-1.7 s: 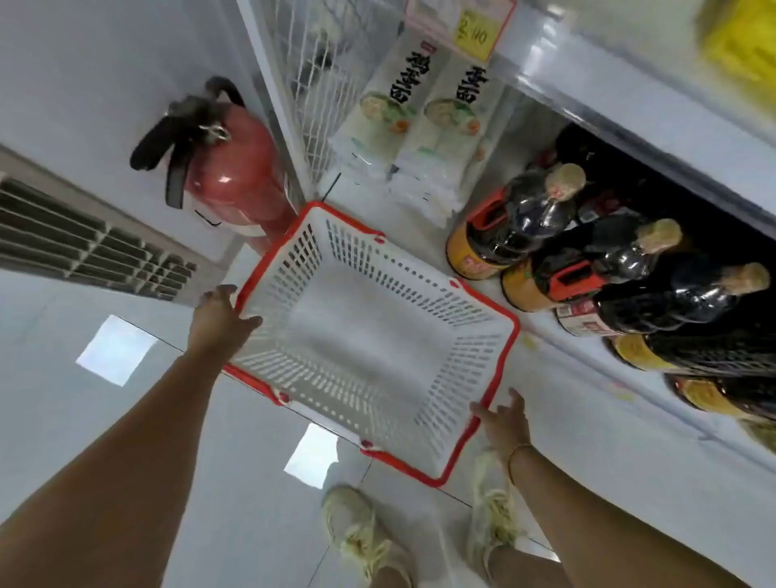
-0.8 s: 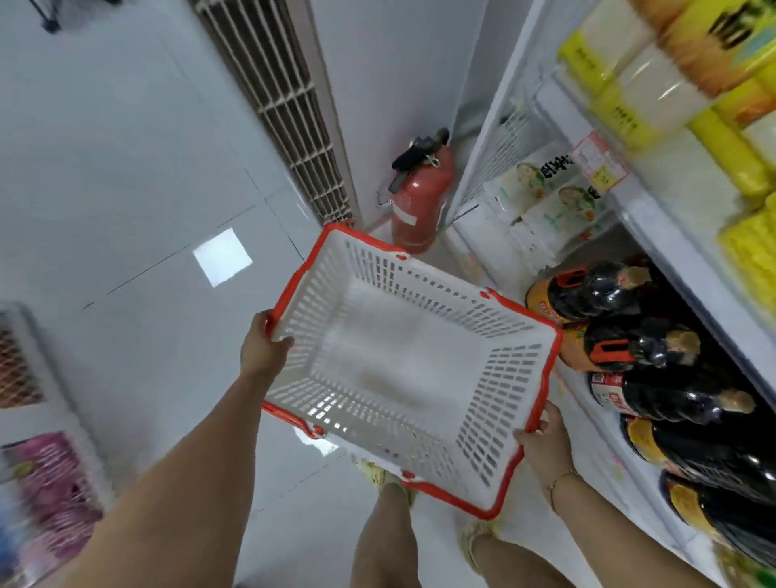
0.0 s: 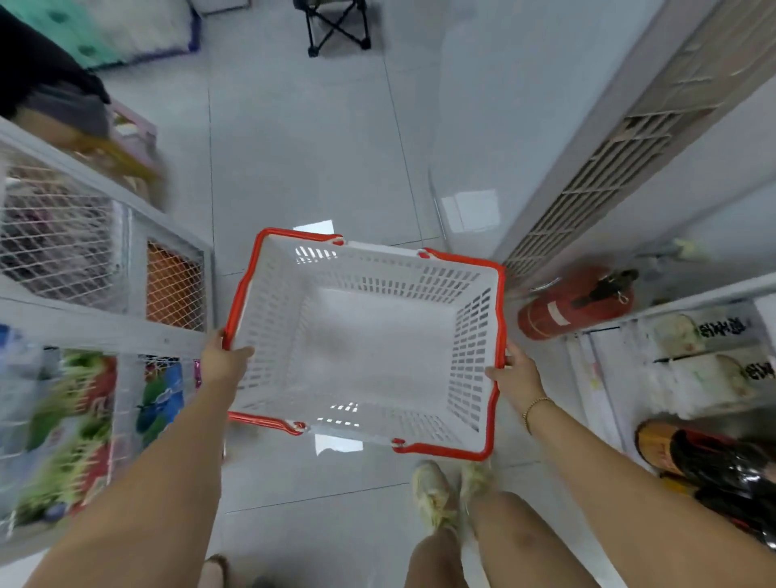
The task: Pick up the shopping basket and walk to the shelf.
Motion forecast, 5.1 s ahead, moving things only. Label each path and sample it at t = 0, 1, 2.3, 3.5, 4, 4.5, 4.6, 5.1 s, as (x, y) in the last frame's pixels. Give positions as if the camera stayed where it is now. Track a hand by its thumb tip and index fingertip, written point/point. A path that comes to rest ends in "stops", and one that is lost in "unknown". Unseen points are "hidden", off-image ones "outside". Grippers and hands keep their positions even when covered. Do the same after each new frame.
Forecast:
white shopping basket with red rim: (366, 343) (309, 147) outside outside outside outside outside outside
left hand: (252, 350)/(232, 331) (207, 153)/(189, 148) outside outside outside outside outside outside
right hand: (488, 374)/(489, 341) (415, 150)/(412, 127) outside outside outside outside outside outside

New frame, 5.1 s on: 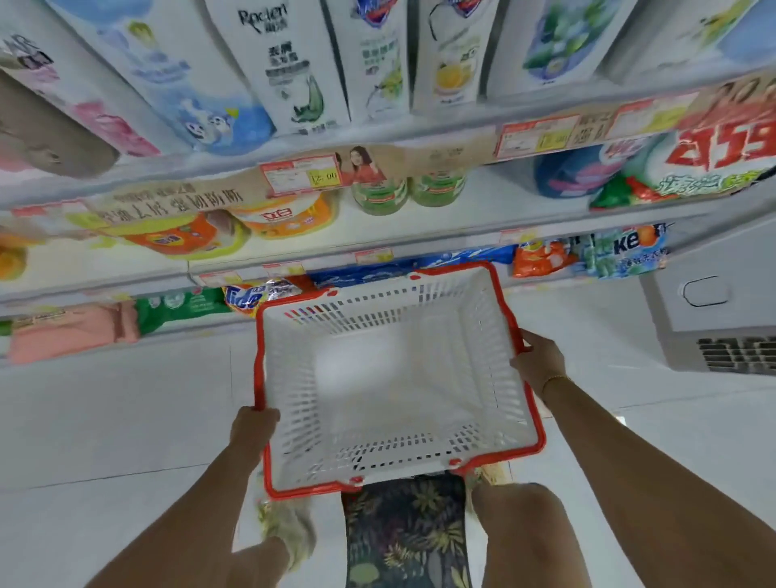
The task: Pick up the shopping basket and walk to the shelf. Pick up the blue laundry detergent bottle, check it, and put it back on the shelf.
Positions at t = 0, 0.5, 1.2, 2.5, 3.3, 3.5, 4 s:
white shopping basket with red rim: (394, 378) (426, 376) (407, 355) (417, 288) stops
blue detergent pump bottle: (588, 167) (588, 167) (588, 167) (602, 126) (579, 138) (576, 138) (563, 147)
left hand: (277, 422)/(278, 424) (318, 409)/(315, 395) (321, 365)/(312, 349) (580, 187)/(565, 140) (565, 192)/(565, 138) (563, 191)/(559, 140) (558, 196)/(547, 166)
right hand: (521, 360)/(517, 330) (505, 377)/(509, 353) (504, 360)/(492, 346) (558, 239)/(586, 216) (565, 241)/(583, 216) (564, 240)/(581, 215) (558, 234)/(582, 212)

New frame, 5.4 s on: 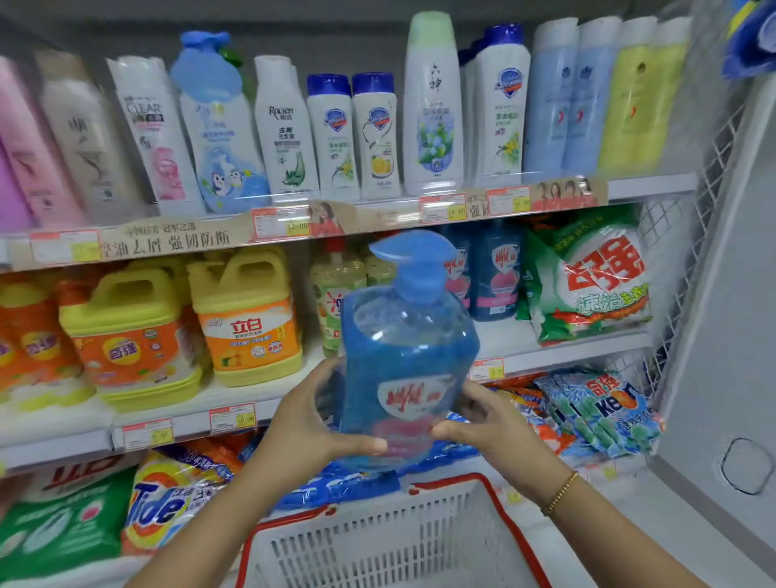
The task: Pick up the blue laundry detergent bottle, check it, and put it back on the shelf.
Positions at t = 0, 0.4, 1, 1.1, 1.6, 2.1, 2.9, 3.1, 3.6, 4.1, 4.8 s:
blue detergent pump bottle: (404, 370) (343, 331) (305, 333) (305, 337) (290, 329) (310, 329) (286, 319) (302, 347) (388, 434) (534, 432) (590, 493)
left hand: (394, 454)/(369, 368) (373, 391)/(345, 348) (284, 350)/(282, 302) (284, 346)/(275, 299) (253, 340)/(250, 302) (275, 355)/(280, 301) (224, 336)/(232, 282) (221, 346)/(236, 293) (328, 394)/(351, 366) (487, 365)/(487, 386) (613, 496)/(586, 441)
right hand: (427, 433)/(418, 385) (337, 446)/(408, 335) (357, 393)/(357, 324) (356, 387)/(353, 326) (324, 415)/(347, 337) (377, 360)/(351, 342) (319, 418)/(345, 326) (340, 422)/(358, 350) (462, 437)/(408, 443) (635, 415)/(570, 441) (635, 459)/(622, 440)

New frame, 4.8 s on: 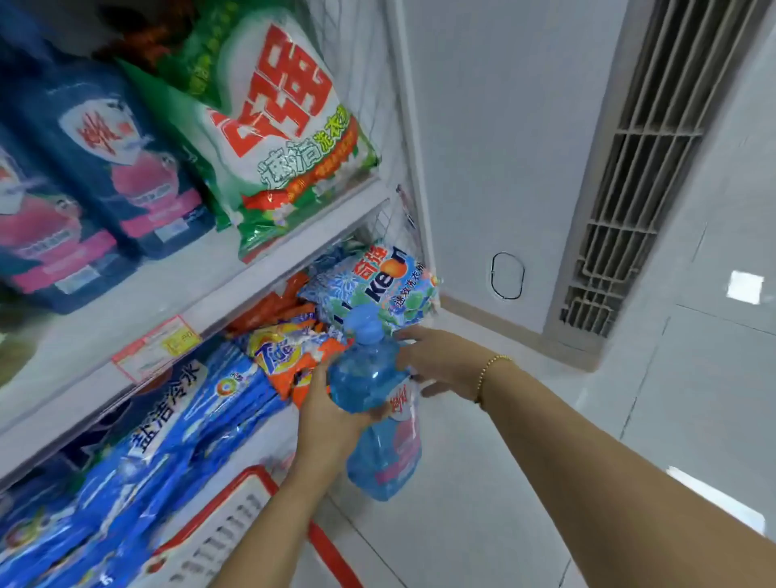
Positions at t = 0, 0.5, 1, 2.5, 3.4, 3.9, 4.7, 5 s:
blue detergent pump bottle: (378, 412) (388, 427) (358, 456) hidden (336, 489) stops
blue detergent pump bottle: (127, 164) (127, 164) (127, 164) (138, 166) (153, 212) outside hidden hidden
left hand: (395, 411)/(353, 358) (396, 448)/(379, 390) (363, 465)/(356, 420) (123, 121)/(10, 87) (57, 138)/(72, 159) outside unknown
right hand: (399, 359)/(388, 336) (431, 419)/(410, 392) (383, 425)/(367, 413) (182, 256)/(196, 260) (217, 219)/(249, 235) outside/(20, 440) unknown

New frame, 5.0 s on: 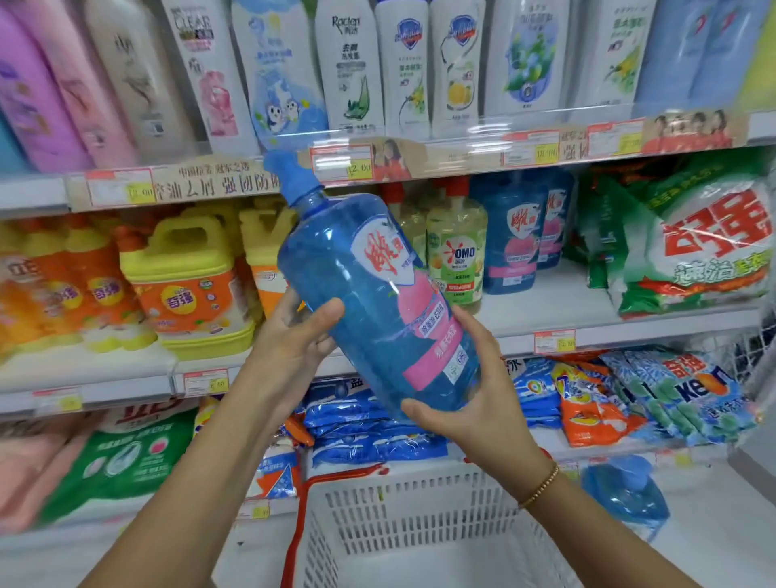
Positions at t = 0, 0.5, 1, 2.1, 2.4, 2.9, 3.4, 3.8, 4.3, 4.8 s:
blue detergent pump bottle: (382, 306) (402, 309) (386, 292) (366, 293) (379, 294) (417, 345) (590, 407) (708, 434) outside outside
left hand: (347, 303)/(344, 267) (392, 366)/(396, 312) (383, 332)/(376, 300) (331, 292)/(320, 258) (352, 306)/(341, 262) (363, 296)/(363, 276) (530, 324)/(526, 338) (653, 359)/(643, 378) outside outside/(750, 533)
right hand: (400, 408)/(441, 308) (476, 345)/(422, 332) (420, 386)/(463, 288) (419, 383)/(451, 289) (411, 411)/(455, 298) (489, 406)/(466, 359) (737, 397)/(641, 424) outside/(772, 443) outside outside

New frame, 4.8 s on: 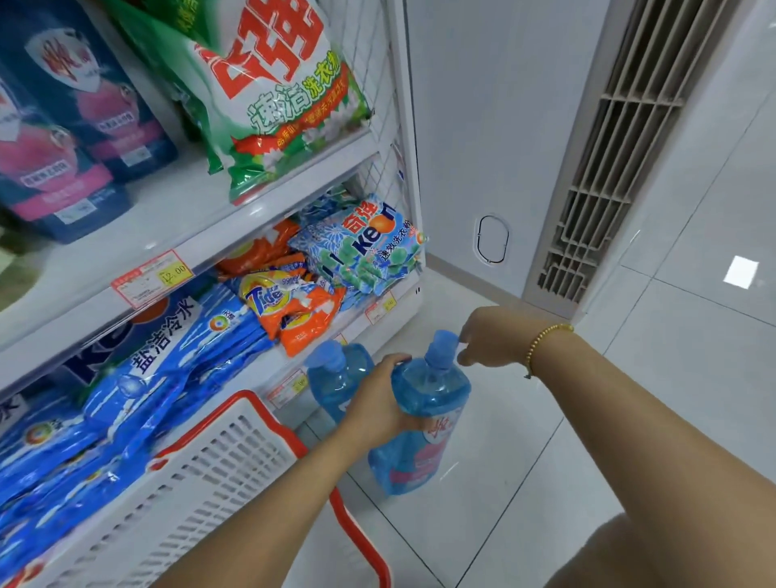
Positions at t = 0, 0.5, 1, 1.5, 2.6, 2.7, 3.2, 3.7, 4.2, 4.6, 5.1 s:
blue detergent pump bottle: (422, 418) (408, 422) (339, 460) stops
blue detergent pump bottle: (42, 158) (42, 158) (42, 158) (0, 133) (81, 144) (109, 167) outside outside outside outside outside
left hand: (439, 423)/(414, 359) (418, 439)/(404, 375) (330, 380)/(331, 356) (58, 173)/outside (54, 124)/(54, 142) (74, 152)/(70, 166) outside outside outside unknown
right hand: (458, 353)/(465, 339) (422, 401)/(411, 366) (355, 342)/(347, 334) (175, 188)/(200, 203) (173, 212)/(176, 191) (168, 207)/(196, 192) outside outside outside outside outside

